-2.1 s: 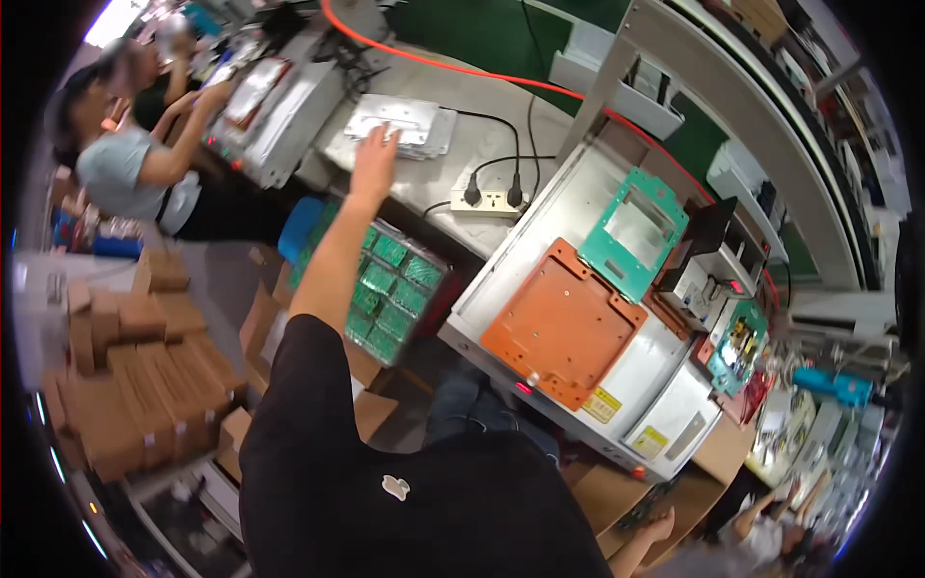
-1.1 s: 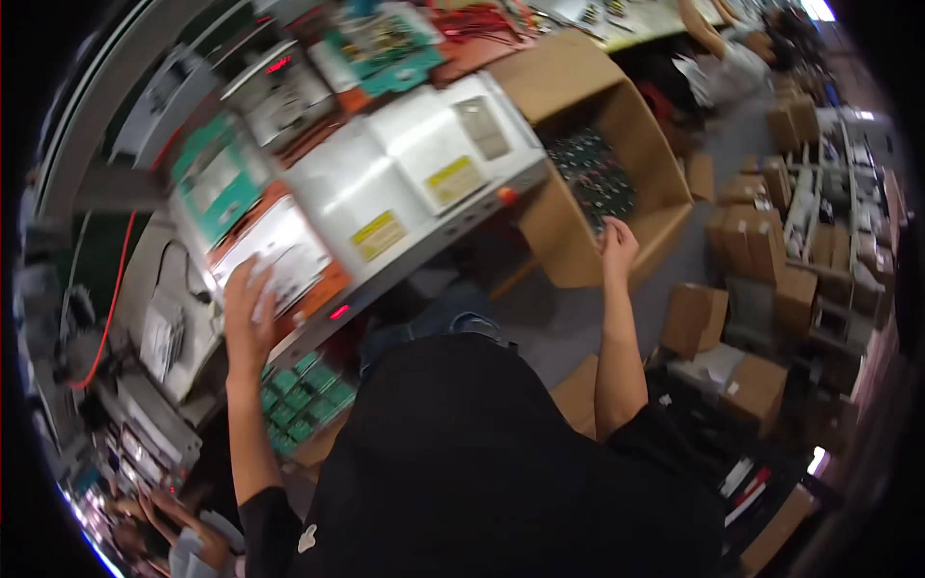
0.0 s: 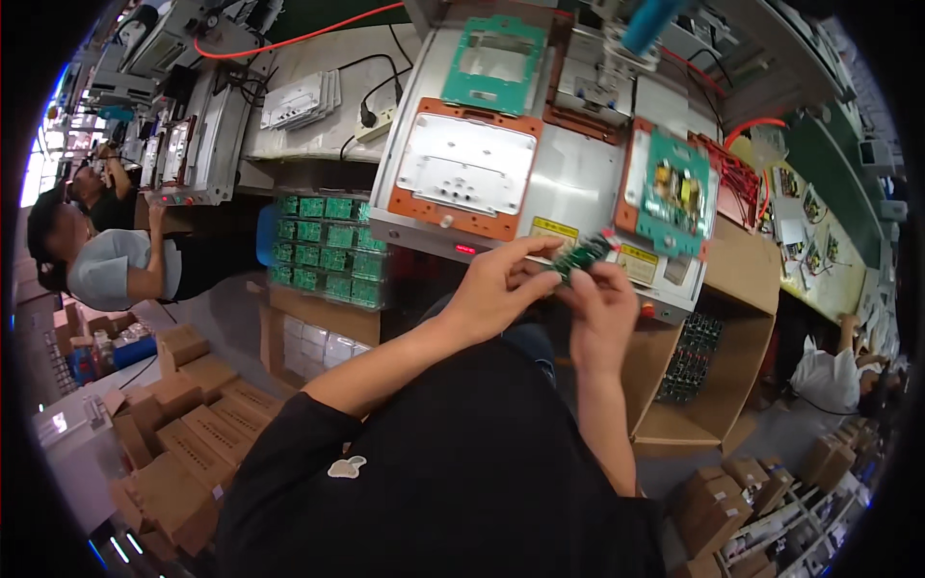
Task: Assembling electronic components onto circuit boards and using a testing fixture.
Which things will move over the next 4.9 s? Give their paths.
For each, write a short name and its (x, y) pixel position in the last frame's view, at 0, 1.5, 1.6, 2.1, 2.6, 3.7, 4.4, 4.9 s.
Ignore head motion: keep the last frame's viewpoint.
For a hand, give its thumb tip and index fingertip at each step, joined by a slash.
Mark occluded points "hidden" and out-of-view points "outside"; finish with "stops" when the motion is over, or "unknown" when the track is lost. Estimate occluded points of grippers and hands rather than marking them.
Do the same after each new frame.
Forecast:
narrow green circuit board: (581, 257) (467, 187) stops
yellow power circuit board: hidden hidden hidden hidden hidden (360, 259) (435, 205) (490, 168)
green hinged fixture lid: (494, 65) (586, 68) (574, 50) (492, 165) (484, 165) (466, 160) stops
left hand: (546, 282)/(554, 244) (537, 233)/(527, 225) (536, 232)/(525, 225) (482, 242)/(477, 226) (522, 246)/(517, 220) (388, 270)/(364, 257) (462, 220)/(471, 196) (496, 185)/(500, 162)
right hand: (581, 277)/(587, 267) (590, 27)/(607, 13) (599, 16)/(609, 1) (559, 244)/(540, 224) (559, 236)/(540, 219) (604, 325)/(587, 324) (528, 245)/(530, 202) (530, 193)/(537, 163)

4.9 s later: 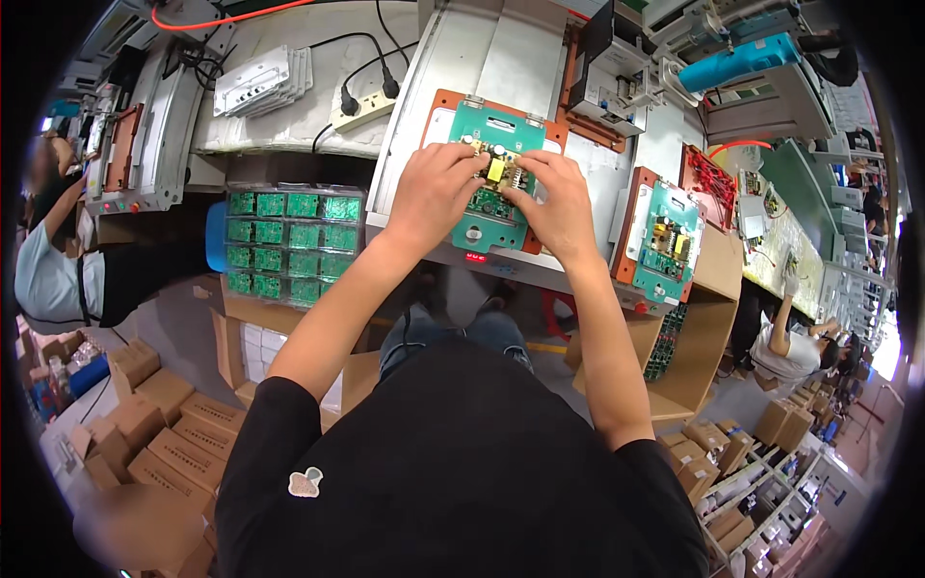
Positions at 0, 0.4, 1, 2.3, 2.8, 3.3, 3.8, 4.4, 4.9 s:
yellow power circuit board: (500, 172) (497, 173) (426, 54) stops
green hinged fixture lid: (668, 243) (668, 243) (668, 243) (666, 132) (643, 133) stops
white housing with circuit boards: (669, 240) (669, 240) (669, 240) (669, 240) (644, 263) (607, 274) (660, 257) (706, 299) (668, 308)
red wire with connector: hidden hidden hidden hidden hidden (651, 170) (678, 205) (651, 248) (636, 251)
left hand: (479, 181)/(486, 158) (474, 185)/(481, 165) (365, 237)/(341, 201) (669, 98)/(688, 90) (540, 296)/(527, 254) (513, 282)/(487, 237) (563, 249)/(545, 203) (585, 289)/(576, 251) (562, 300)/(568, 266)
right hand: (511, 189)/(522, 160) (512, 192)/(520, 164) (596, 294)/(597, 286) (625, 190)/(622, 177) (614, 209)/(609, 194) (656, 176)/(658, 174) (687, 210)/(665, 206) (665, 254)/(655, 252) (637, 256)/(630, 250)

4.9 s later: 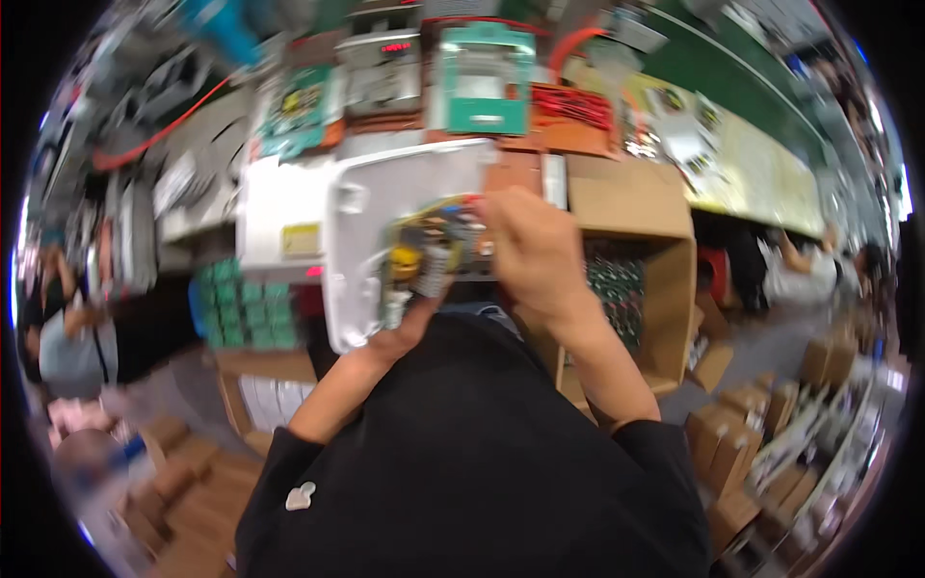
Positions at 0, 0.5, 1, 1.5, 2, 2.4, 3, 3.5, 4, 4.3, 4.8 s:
white housing with circuit boards: (409, 243) (554, 244) hidden hidden hidden hidden hidden hidden hidden hidden hidden
red wire with connector: (474, 204) (547, 320) hidden hidden hidden hidden hidden hidden hidden hidden hidden
white plastic housing: hidden hidden hidden (149, 211) (171, 197) (226, 268) (391, 203) (381, 211) (408, 226) stops
narrow green circuit board: hidden hidden hidden hidden hidden hidden hidden hidden (561, 287) (490, 278) (446, 266)
left hand: (434, 281)/(420, 246) (498, 249)/(494, 230) (480, 317)/(492, 290) (226, 222)/(220, 211) (164, 213)/(162, 201) (277, 295)/(285, 270) (362, 243)/(376, 220) (407, 237)/(416, 207) (524, 281)/(529, 244) (487, 263)/(486, 239) (435, 259)/(433, 236)
right hand: (474, 209)/(470, 206) (547, 286)/(545, 257) (717, 228)/(707, 229) (689, 256)/(686, 252) (633, 352)/(633, 342) (610, 384)/(613, 375) (567, 336)/(571, 329) (559, 335)/(563, 336) (578, 294)/(574, 298) (528, 282)/(512, 273) (501, 247)/(486, 257)

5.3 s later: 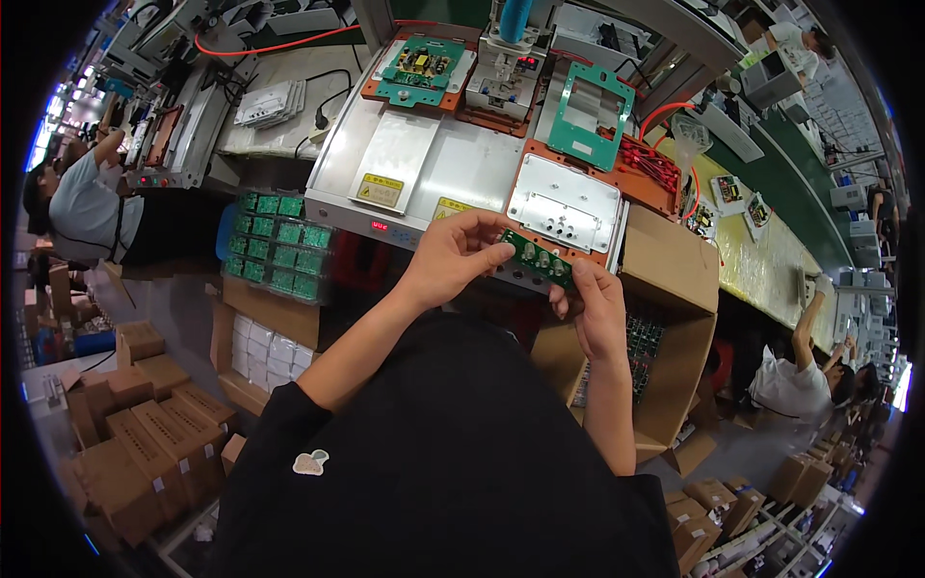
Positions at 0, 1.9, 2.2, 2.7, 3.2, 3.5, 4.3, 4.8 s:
green hinged fixture lid: (591, 116) (591, 116) (591, 116) (599, 107) (553, 199) (561, 199) (623, 223) (623, 223)
narrow green circuit board: (539, 259) (545, 215) (550, 221) stops
left hand: (509, 250)/(512, 227) (527, 203)/(536, 185) (527, 226)/(531, 210) (539, 274)/(536, 264) (541, 267)/(542, 250) (564, 259)/(570, 248) (322, 208)/(314, 201) (296, 242)/(302, 241)
right hand: (579, 261)/(556, 270) (561, 227)/(564, 211) (567, 235)/(568, 212) (627, 76)/(630, 61) (575, 285)/(560, 270) (615, 290)/(606, 275) (540, 355)/(520, 353) (482, 372)/(461, 362)

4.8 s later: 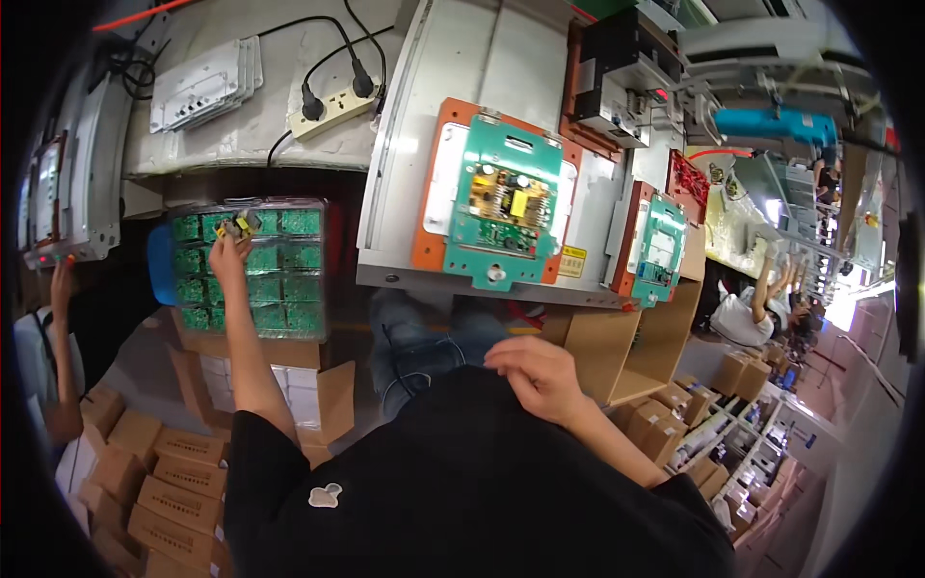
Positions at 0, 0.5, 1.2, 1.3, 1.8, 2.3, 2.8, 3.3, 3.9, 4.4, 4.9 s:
white plastic housing: (500, 194) (500, 194) (500, 194) (500, 194) (500, 194) (500, 194) (500, 194) (500, 194) (478, 171) (471, 279) (495, 287)
narrow green circuit board: (500, 236) (500, 236) (500, 236) (500, 236) (500, 236) (500, 236) (500, 236) (500, 236) (500, 236) (438, 324) (480, 336)
yellow power circuit board: (509, 199) (509, 199) (509, 199) (509, 199) (509, 199) (509, 199) (509, 199) (509, 199) (509, 199) (453, 287) (495, 301)
green hinged fixture lid: (504, 202) (504, 202) (504, 202) (504, 202) (504, 202) (504, 202) (504, 202) (501, 192) (586, 121) (582, 130) (582, 130)
yellow power circuit board: (236, 227) (643, 328) (666, 300) (662, 274) (641, 244) (684, 196) stops
left hand: (230, 232)/(235, 227) (552, 284)/(562, 267) (569, 269)/(583, 240) (571, 243)/(584, 215) (556, 215)/(564, 186) (507, 257)/(501, 236) (524, 241)/(525, 224) (448, 217)/(448, 199) (501, 88)/(508, 71) (433, 315)/(413, 259) (469, 320)/(436, 272)
right hand: (511, 363)/(494, 362) (585, 300)/(601, 273) (592, 269)/(602, 244) (592, 247)/(603, 223) (583, 221)/(593, 194) (617, 262)/(625, 246) (625, 256)/(631, 241) (579, 278)/(577, 272) (491, 121)/(483, 112) (503, 229)/(499, 215) (598, 146)/(601, 135)

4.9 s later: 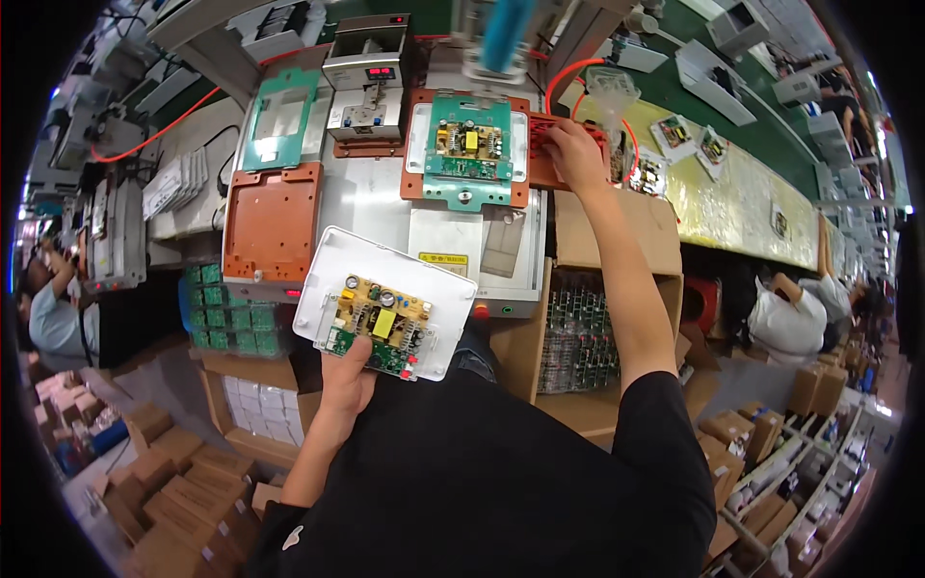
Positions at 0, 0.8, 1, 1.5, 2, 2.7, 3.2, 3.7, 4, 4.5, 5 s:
white plastic housing: (384, 303) (403, 229) (391, 223) (393, 254) (396, 258) (407, 254) (409, 262) (488, 286) (601, 267) hidden hidden
narrow green circuit board: (373, 354) (404, 284) (400, 293) hidden hidden hidden hidden (456, 301) (579, 254) hidden hidden
yellow power circuit board: (383, 318) (415, 240) (412, 245) (426, 267) (426, 270) (437, 270) (437, 279) (490, 289) (599, 265) hidden hidden
red wire with connector: hidden (600, 131) (485, 224) (468, 227) (475, 232) (484, 227) (469, 235) (534, 331) (627, 282) hidden hidden
left hand: (361, 338)/(348, 295) (406, 264)/(387, 226) (411, 267)/(391, 233) (424, 296)/(415, 253) (422, 299)/(407, 260) (430, 295)/(415, 252) (421, 300)/(412, 261) (463, 287)/(462, 258) (453, 306)/(462, 286) (395, 320)/(404, 296) (182, 207)/(175, 189)
right hand: (549, 145)/(549, 132) (602, 125)/(602, 113) (497, 233)/(494, 218) (479, 240)/(480, 227) (481, 246)/(482, 232) (493, 239)/(492, 225) (486, 243)/(485, 229) (540, 305)/(525, 278) (601, 296)/(605, 284) (642, 247)/(636, 236) (508, 256)/(502, 248)

